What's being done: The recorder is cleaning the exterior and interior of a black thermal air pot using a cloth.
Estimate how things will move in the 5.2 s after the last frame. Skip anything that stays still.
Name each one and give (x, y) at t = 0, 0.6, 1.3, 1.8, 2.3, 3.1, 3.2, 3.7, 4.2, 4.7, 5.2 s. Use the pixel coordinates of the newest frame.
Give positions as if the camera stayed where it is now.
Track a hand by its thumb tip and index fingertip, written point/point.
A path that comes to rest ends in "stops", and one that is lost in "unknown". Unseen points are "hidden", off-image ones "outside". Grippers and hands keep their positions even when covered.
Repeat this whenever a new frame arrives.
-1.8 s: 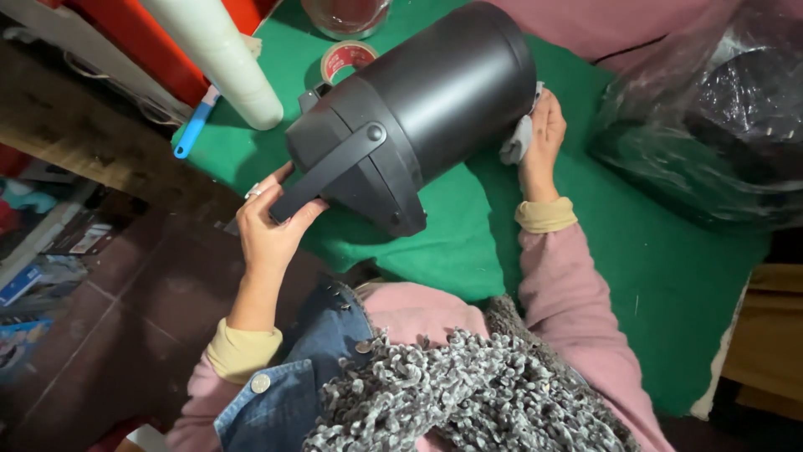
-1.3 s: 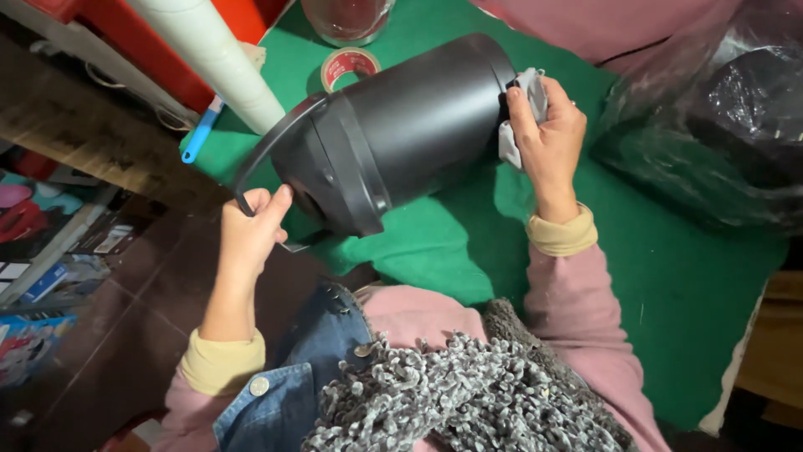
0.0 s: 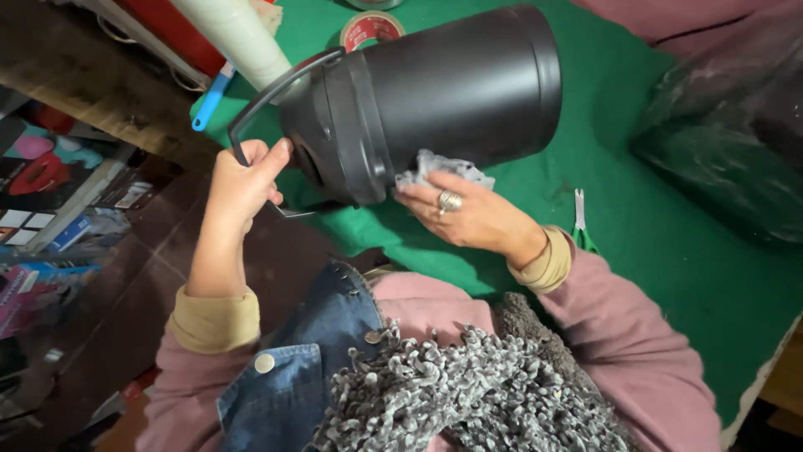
black thermal air pot: (420, 103) (417, 101) (426, 117) (424, 122) (422, 107) (428, 118) (429, 120) (426, 122) (422, 109) (429, 91) (426, 8)
light gray cloth: (442, 172) (484, 148) (415, 72) (389, 77) (438, 225) (395, 235) (391, 201) (432, 202) (564, 91) (570, 103) (528, 130)
left hand: (285, 141)/(254, 174) (280, 138)/(251, 170) (303, 163)/(263, 195) (300, 164)/(262, 198) (287, 148)/(257, 183) (292, 143)/(269, 181) (294, 144)/(270, 181) (293, 147)/(270, 183) (296, 154)/(261, 183) (337, 115)/(315, 125) (471, 23)/outside
right hand: (431, 214)/(407, 199) (462, 194)/(439, 182) (396, 125)/(366, 89) (390, 134)/(352, 98) (421, 246)/(421, 220) (385, 281)/(371, 274) (364, 255)/(354, 253) (412, 244)/(387, 229) (564, 95)/(563, 51) (573, 92)/(584, 50) (536, 102)/(549, 66)

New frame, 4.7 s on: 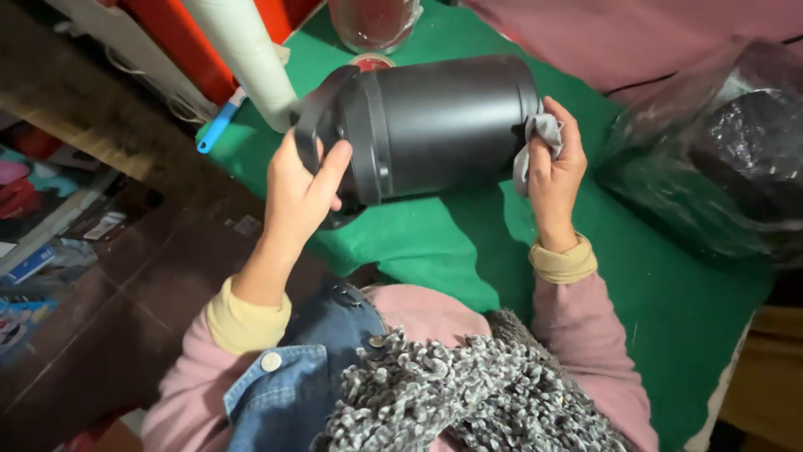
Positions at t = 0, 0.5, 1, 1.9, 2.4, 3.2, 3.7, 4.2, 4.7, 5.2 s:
black thermal air pot: (420, 131) (419, 65) (449, 80) (421, 75) (432, 111) (455, 90) (450, 68) (432, 75) (425, 70) (422, 63)
light gray cloth: (537, 144) (504, 167) (493, 217) (454, 80) (422, 12) (485, 144) (503, 183) (504, 152) stops
left hand: (343, 147)/(323, 155) (458, 77)/(408, 43) (473, 175)/(457, 177) (425, 208)/(424, 211) (435, 226)/(431, 225) (430, 210)/(437, 206) (418, 152)/(430, 70) (426, 101)/outside (428, 52)/outside (382, 83)/outside
right hand: (539, 136)/(546, 103) (509, 144)/(519, 115) (491, 187)/(493, 160) (459, 103)/(451, 60) (445, 21)/outside (491, 144)/(501, 130) (507, 135)/(507, 114) (446, 149)/(531, 43) (451, 146)/(523, 48) (545, 111)/(594, 46)

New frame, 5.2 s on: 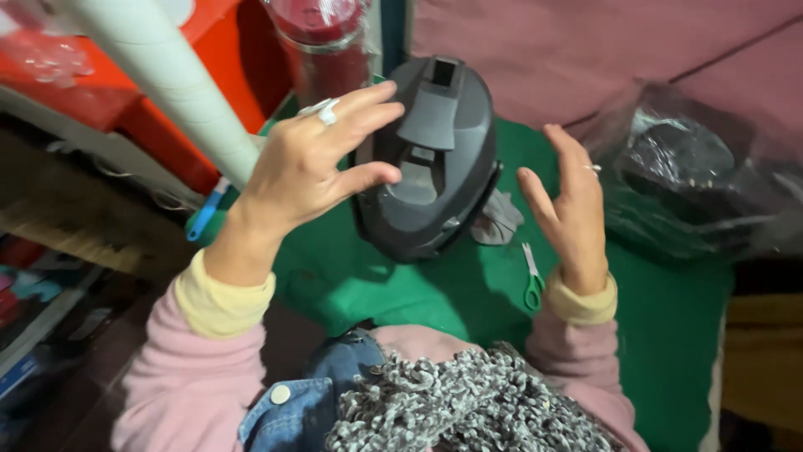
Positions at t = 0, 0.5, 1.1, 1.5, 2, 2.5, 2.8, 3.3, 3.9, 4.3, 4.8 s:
black thermal air pot: (427, 163) (430, 163) (435, 160) (430, 162) (433, 163) (438, 164) (435, 165) (436, 164) (436, 169) (439, 173) (441, 173)
light gray cloth: (497, 218) (481, 210) (462, 200) (431, 198) (470, 291) (444, 226) (452, 236) (447, 281) (486, 210) (484, 217) (456, 202)
left hand: (398, 180)/(392, 109) (373, 228)/(358, 140) (406, 252)/(366, 165) (379, 220)/(359, 165) (378, 223)/(361, 167) (380, 224)/(362, 164) (377, 223)/(360, 163) (374, 218)/(359, 159) (372, 219)/(361, 161) (374, 222)/(364, 168) (375, 223)/(365, 169)
right hand: (520, 178)/(549, 128) (493, 226)/(489, 204) (469, 236)/(461, 186) (445, 220)/(436, 166) (479, 296)/(474, 254) (462, 253)/(443, 188) (468, 258)/(447, 215) (453, 285)/(427, 253) (459, 216)/(492, 192) (451, 244)/(479, 223) (447, 223)/(448, 194)

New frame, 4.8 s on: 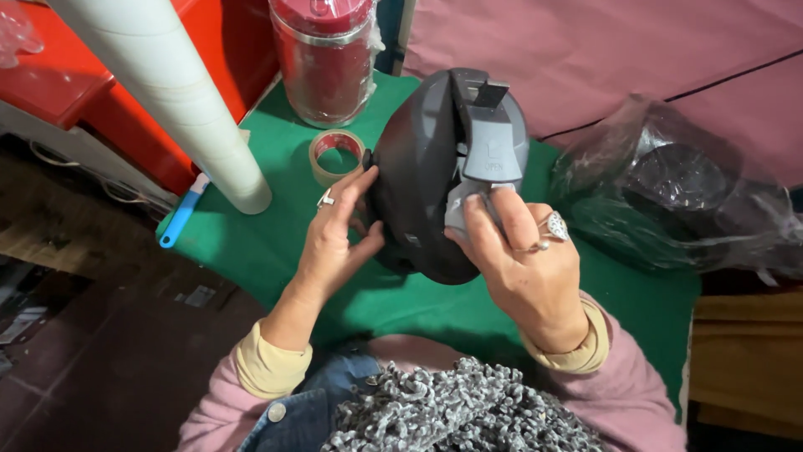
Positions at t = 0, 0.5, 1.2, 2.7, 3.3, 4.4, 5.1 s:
light gray cloth: (469, 208) (466, 258) (439, 250) (503, 260) stops
left hand: (376, 226)/(371, 168) (376, 227)/(372, 170) (374, 225)/(370, 169) (438, 239)/(417, 170) (432, 220)/(422, 198) (425, 223)/(420, 226) (427, 222)/(422, 219)
right hand: (459, 231)/(468, 203) (481, 293)/(467, 271) (429, 279)/(413, 269) (482, 265)/(503, 234) stops

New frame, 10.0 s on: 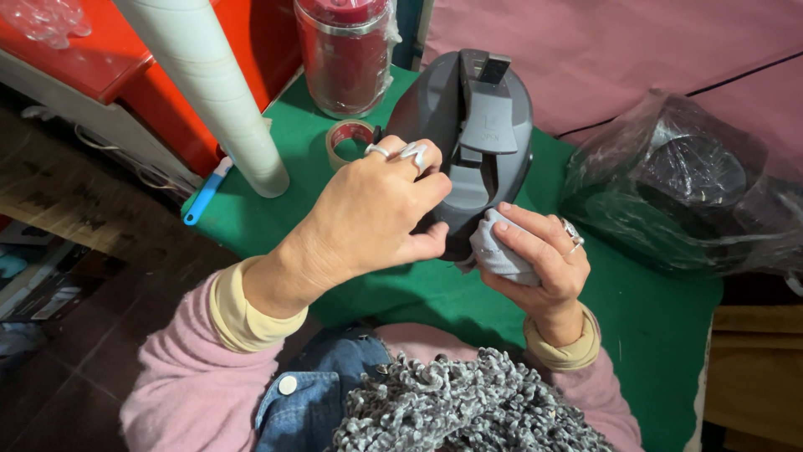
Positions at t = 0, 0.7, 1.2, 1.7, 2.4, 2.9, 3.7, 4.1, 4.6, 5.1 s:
light gray cloth: (502, 249) (423, 194) (502, 277) (477, 212) (504, 214) (540, 121) (539, 98) (582, 118) (551, 203) (591, 149)
left hand: (433, 216)/(431, 194) (418, 244)/(391, 167) (420, 248)/(393, 170) (462, 269)/(458, 185) (451, 265)/(449, 194) (478, 274)/(477, 177) (437, 246)/(434, 181) (437, 243)/(436, 182) (438, 245)/(434, 184) (505, 271)/(485, 211)
right hand: (478, 255)/(501, 224) (425, 234)/(399, 197) (481, 303)/(482, 281) (471, 242)/(474, 185) (488, 245)/(511, 205) (537, 139)/(567, 83) (533, 121)/(553, 77) (560, 180)/(570, 117) (555, 247)/(535, 202) (577, 165)/(613, 123)

